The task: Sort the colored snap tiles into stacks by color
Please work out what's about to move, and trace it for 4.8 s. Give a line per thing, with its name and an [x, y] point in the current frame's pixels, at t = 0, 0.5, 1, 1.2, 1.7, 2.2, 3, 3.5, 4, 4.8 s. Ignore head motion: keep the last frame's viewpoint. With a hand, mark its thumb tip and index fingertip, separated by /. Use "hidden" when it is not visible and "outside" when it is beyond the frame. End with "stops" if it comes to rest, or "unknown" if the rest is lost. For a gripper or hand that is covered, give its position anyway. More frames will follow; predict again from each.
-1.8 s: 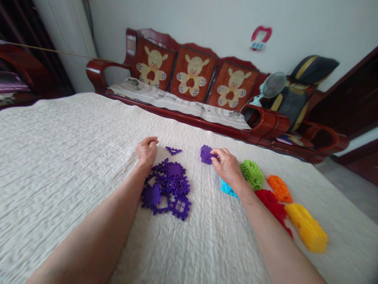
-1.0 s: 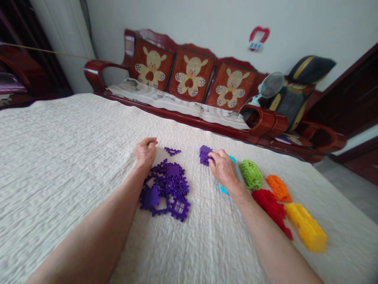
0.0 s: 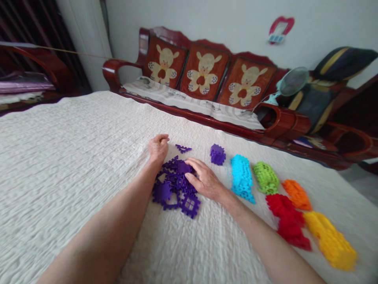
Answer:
solid purple square tile: [184, 168] [187, 170] [210, 178] [205, 181] [209, 179] [219, 159] [218, 157] stops
purple window tile: hidden hidden [192, 191] [192, 191] [192, 191] [192, 191] [192, 191] [192, 191] [201, 180] [206, 194]
right hand: [188, 173]/[185, 163] [192, 169]/[187, 161] [216, 171]/[209, 165] [222, 172]/[209, 168] [210, 183]/[202, 173] [226, 161]/[219, 157] [226, 158]/[222, 153] [200, 187]/[196, 181] [206, 180]/[208, 179] [216, 192]/[201, 183]

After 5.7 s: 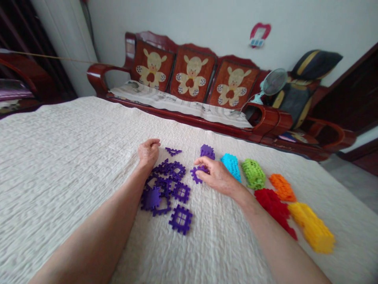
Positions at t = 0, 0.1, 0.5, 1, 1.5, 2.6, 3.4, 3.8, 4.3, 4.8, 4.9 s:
purple window tile: [199, 174] [201, 175] [208, 177] [207, 160] [207, 158] [207, 158] [207, 158] [207, 158] hidden hidden hidden
solid purple square tile: [151, 198] [151, 198] [151, 198] [151, 198] [151, 198] [151, 198] [151, 198] [172, 214] [208, 160] stops
purple open frame tile: [161, 204] [161, 204] [161, 204] [161, 204] [161, 204] [161, 206] [160, 213] stops
purple triangle tile: [173, 151] [173, 151] [173, 151] [173, 151] [173, 151] [177, 163] hidden hidden hidden hidden hidden
left hand: [155, 145]/[159, 141] [155, 145]/[159, 142] [156, 145]/[160, 143] [157, 146]/[161, 143] [157, 145]/[162, 142] [148, 147]/[153, 146] [171, 153]/[173, 154] stops
right hand: [199, 172]/[194, 168] [203, 173]/[198, 171] [212, 173]/[209, 173] [210, 160]/[207, 159] [191, 174]/[185, 168] [149, 197]/[149, 173] [191, 187]/[188, 182] [168, 224]/[163, 208] [210, 162]/[206, 156] [211, 165]/[205, 159] [211, 164]/[205, 159]

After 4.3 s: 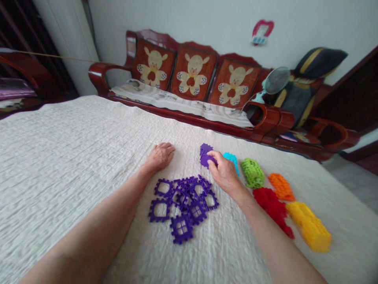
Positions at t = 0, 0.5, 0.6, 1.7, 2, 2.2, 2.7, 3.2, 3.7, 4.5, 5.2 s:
purple open frame tile: [164, 188] [164, 188] [164, 188] [164, 188] [164, 188] [164, 188] [164, 188] [164, 188] [164, 188] [163, 188] [188, 167]
left hand: [173, 153]/[175, 153] [173, 153]/[175, 153] [173, 153]/[175, 153] [173, 153]/[175, 153] [173, 153]/[175, 153] [173, 153]/[175, 153] [169, 160]/[171, 162] [164, 159]/[169, 161] [163, 160]/[169, 160] [157, 186]/[162, 180] [183, 165]/[181, 161]
right hand: [209, 161]/[205, 155] [210, 163]/[204, 158] [211, 163]/[204, 158] [211, 161]/[204, 156] [212, 160]/[209, 149] [211, 163]/[205, 156] [197, 193]/[196, 182] [183, 195]/[179, 188] [198, 191]/[193, 191] [208, 201]/[205, 192] [236, 202]/[226, 198]

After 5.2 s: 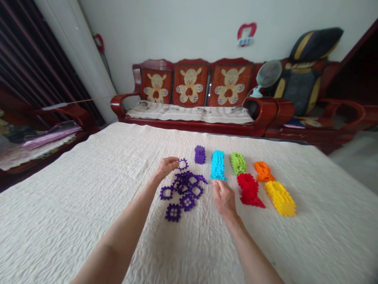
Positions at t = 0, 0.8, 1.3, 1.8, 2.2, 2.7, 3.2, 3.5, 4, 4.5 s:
purple open frame tile: [182, 164] [199, 157] [200, 157] [200, 157] [200, 157] [200, 157] [200, 157] hidden hidden hidden
purple open frame tile: [167, 192] [167, 192] [167, 192] [167, 192] [166, 192] [165, 186] [193, 161] [198, 158] stops
left hand: [179, 163]/[179, 161] [194, 158]/[195, 155] [192, 157]/[194, 153] [172, 171]/[173, 171] [166, 186]/[167, 185] [161, 182]/[164, 182] [189, 159]/[190, 158] [192, 157]/[194, 156] [196, 159]/[198, 157] [188, 158]/[189, 157]
right hand: [215, 183]/[211, 183] [231, 180]/[225, 181] [229, 180]/[223, 182] [227, 180]/[223, 181] [227, 181]/[223, 181] [227, 181]/[223, 181] stops

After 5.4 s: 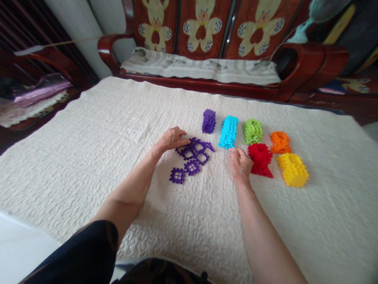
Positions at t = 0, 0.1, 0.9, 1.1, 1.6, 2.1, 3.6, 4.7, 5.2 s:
purple triangle tile: [182, 148] [183, 148] [185, 130] [185, 129] [182, 137] stops
purple open frame tile: hidden hidden [183, 150] [183, 150] [183, 150] [184, 149] [155, 142] [183, 130] [206, 125]
left hand: [188, 141]/[186, 136] [188, 141]/[186, 139] [183, 133]/[180, 135] [182, 132]/[180, 133] [177, 132]/[179, 132] [184, 150]/[187, 144] [153, 142]/[152, 136] [178, 128]/[181, 125] [199, 126]/[202, 123]

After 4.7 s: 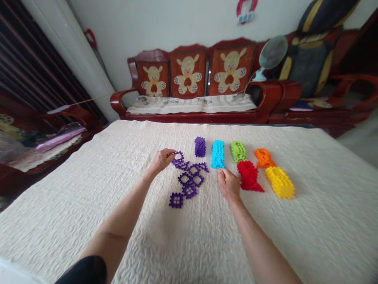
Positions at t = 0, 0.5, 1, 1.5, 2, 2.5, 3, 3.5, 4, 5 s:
purple window tile: [176, 200] [176, 200] [176, 200] [176, 200] [176, 200] [176, 200] [176, 200] [176, 200] [175, 199] [207, 188]
purple open frame tile: [178, 157] [197, 150] stops
left hand: [173, 156]/[176, 153] [191, 152]/[194, 149] [193, 152]/[196, 148] [188, 150]/[190, 147] [186, 171]/[192, 170] [167, 168]/[171, 162] [146, 172]/[147, 170] [150, 171]/[152, 167] [149, 171]/[152, 167] [163, 165]/[166, 163]
right hand: [220, 171]/[217, 172] [220, 171]/[217, 172] [221, 171]/[216, 173] [220, 170]/[216, 172] [220, 170]/[217, 172] [217, 173]/[216, 173] [215, 187]/[212, 183] [213, 189]/[208, 184] [176, 208]/[173, 199] [206, 195]/[204, 184]

